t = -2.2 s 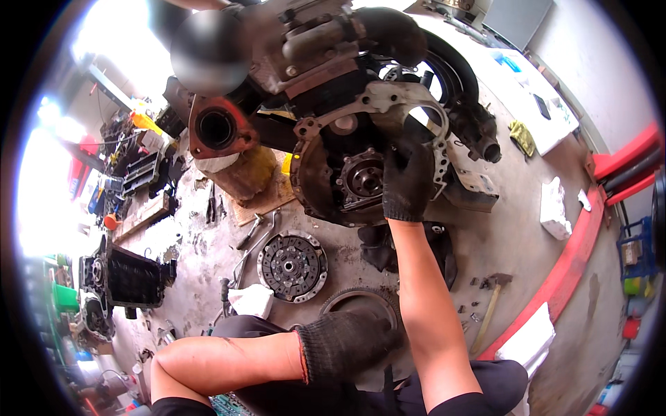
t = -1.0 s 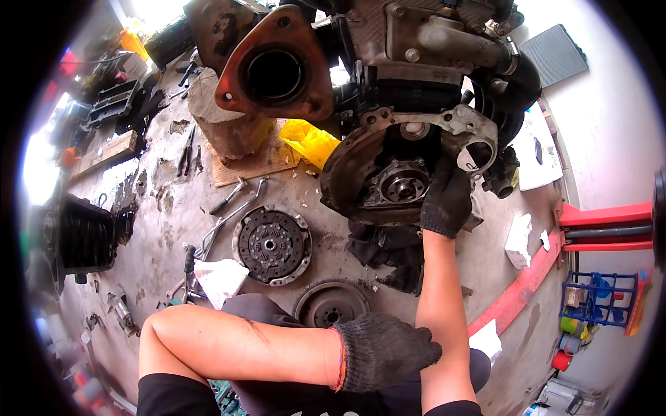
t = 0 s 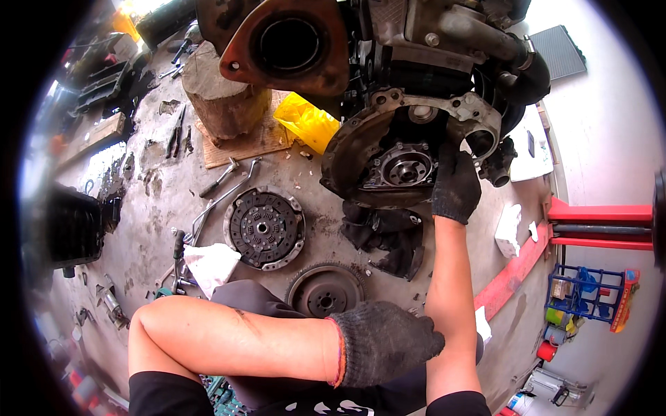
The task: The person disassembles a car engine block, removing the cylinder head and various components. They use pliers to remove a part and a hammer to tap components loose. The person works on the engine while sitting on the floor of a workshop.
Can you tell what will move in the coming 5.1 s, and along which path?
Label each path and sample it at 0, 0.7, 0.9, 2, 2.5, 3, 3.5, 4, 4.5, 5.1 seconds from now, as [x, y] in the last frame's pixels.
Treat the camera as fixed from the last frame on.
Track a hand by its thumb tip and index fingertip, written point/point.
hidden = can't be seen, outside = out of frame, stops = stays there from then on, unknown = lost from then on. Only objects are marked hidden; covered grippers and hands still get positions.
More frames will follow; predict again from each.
left hand: [413, 356]/[423, 350] [414, 362]/[424, 355] [412, 362]/[421, 356] [412, 223]/[407, 219] [368, 186]/[366, 185] [359, 254]/[363, 247] [362, 258]/[365, 251] [329, 236]/[330, 230] [311, 229]/[299, 231] [331, 243]/[318, 234]
right hand: [446, 145]/[451, 156] [445, 147]/[451, 152] [444, 148]/[450, 154] [443, 152]/[443, 156] [378, 172]/[389, 160] [369, 154]/[381, 151] [371, 144]/[381, 155] [370, 146]/[380, 156] [408, 195]/[412, 195] [360, 143]/[372, 150]

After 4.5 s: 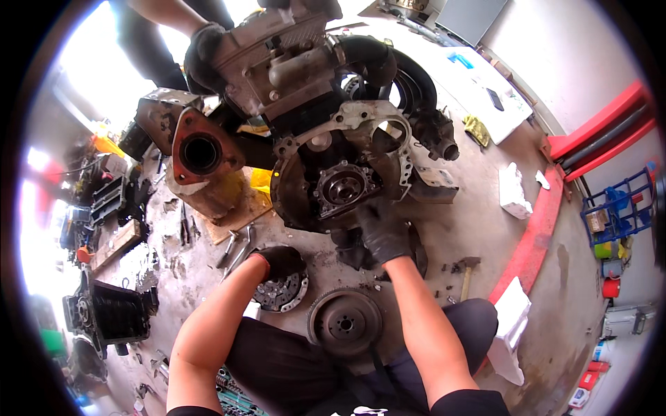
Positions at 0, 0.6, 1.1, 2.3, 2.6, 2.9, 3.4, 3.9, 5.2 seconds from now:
left hand: [304, 265]/[297, 270] [318, 271]/[309, 268] [326, 269]/[319, 263] [325, 269]/[322, 265] [328, 268]/[324, 264] [327, 264]/[323, 261] [332, 232]/[339, 232] [331, 253]/[329, 257] [345, 164]/[347, 159]
right hand: [359, 208]/[367, 205] [299, 185]/[315, 186] [305, 182]/[321, 185] [313, 181]/[324, 182] [364, 155]/[373, 145] [364, 152]/[374, 149] [396, 166]/[411, 168] [394, 162]/[407, 153] [381, 160]/[392, 155]

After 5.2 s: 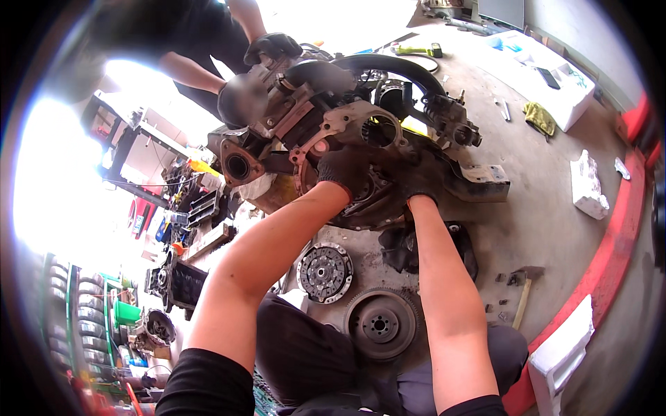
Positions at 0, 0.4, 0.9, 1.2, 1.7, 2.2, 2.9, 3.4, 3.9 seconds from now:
left hand: [360, 164]/[365, 161] [364, 164]/[362, 164] [365, 167]/[381, 158] [373, 161]/[376, 151] [379, 165]/[381, 157] [357, 342]/[364, 337] [351, 326]/[358, 320] [364, 319]/[363, 311] [406, 373]/[407, 372]
right hand: [387, 156]/[410, 151] [391, 157]/[417, 152] [389, 157]/[408, 157] [419, 167]/[427, 154] [416, 180]/[420, 166] [327, 187]/[339, 187] [337, 201]/[345, 195] [514, 329]/[532, 322] [542, 317]/[546, 319]

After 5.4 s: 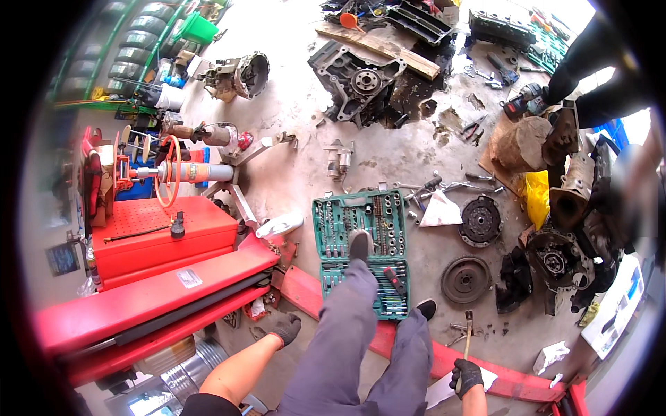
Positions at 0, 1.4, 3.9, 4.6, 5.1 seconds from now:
wooden-handled hammer: [468, 338] [393, 174] [406, 262] stops
silver locking pliers: [459, 334] hidden [467, 337] [431, 206] [289, 77]
bare dark engine block: [357, 81] [353, 105] [364, 87] [368, 85] [358, 86]
left hand: [299, 324]/[298, 322] [319, 82]/[317, 80] [320, 78]/[313, 70] [319, 46]/[318, 39] [327, 53]/[329, 42]
right hand: [457, 361]/[457, 364] [377, 189]/[378, 203] [455, 316]/[455, 321] [439, 240]/[438, 226] [326, 119]/[316, 117]

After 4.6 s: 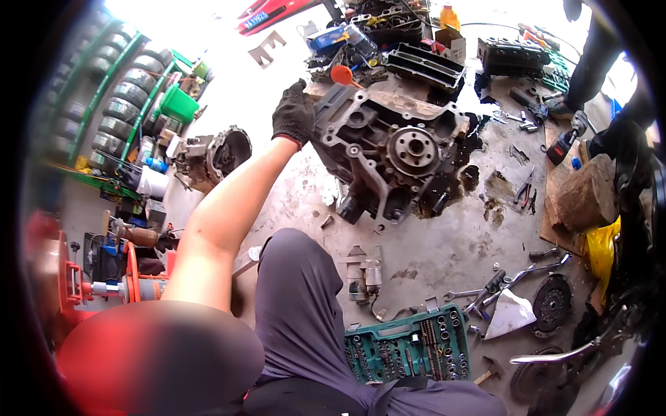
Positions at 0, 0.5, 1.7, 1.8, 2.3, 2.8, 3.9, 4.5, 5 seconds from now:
silver locking pliers: [567, 356] [337, 184] [310, 148] [309, 151] [307, 139] stops
bare dark engine block: [387, 151] [361, 144] [372, 144] stops
left hand: [305, 93]/[302, 83] [321, 99]/[321, 81] [275, 126]/[281, 128] [273, 127]/[281, 129] [275, 122]/[275, 128] [262, 145]/[288, 111] [274, 139]/[281, 112] [268, 148]/[274, 125] [273, 143]/[273, 123]
right hand: [556, 379]/[548, 357] [342, 227]/[322, 225] [280, 146]/[289, 130] [279, 151]/[282, 140] [274, 131]/[292, 113] [278, 125]/[281, 112] [295, 118]/[288, 109] [295, 119]/[289, 131] [294, 122]/[291, 135]

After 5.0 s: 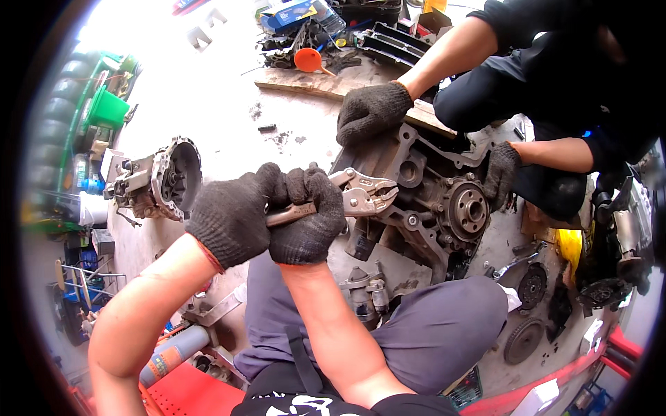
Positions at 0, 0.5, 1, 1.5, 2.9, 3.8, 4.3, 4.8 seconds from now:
silver locking pliers: [341, 198] [349, 192] [344, 173] [355, 169] [331, 192] [347, 172] [344, 151] [344, 147]
bare dark engine block: [421, 203] [421, 203] [421, 203] [429, 204] [408, 206] [417, 203] [417, 188] [417, 188]
left hand: [292, 212]/[285, 180] [284, 167]/[283, 114] [271, 205]/[307, 133] [308, 186]/[313, 163] [292, 205]/[259, 202] [322, 198]/[314, 187] [303, 148]/[325, 121] [310, 141]/[321, 123]
right hand: [320, 177]/[314, 195] [325, 166]/[320, 188] [325, 147]/[310, 153] [454, 276]/[434, 277] [438, 286]/[418, 261] [436, 271]/[415, 251] [428, 268]/[404, 255] [424, 258]/[392, 254]

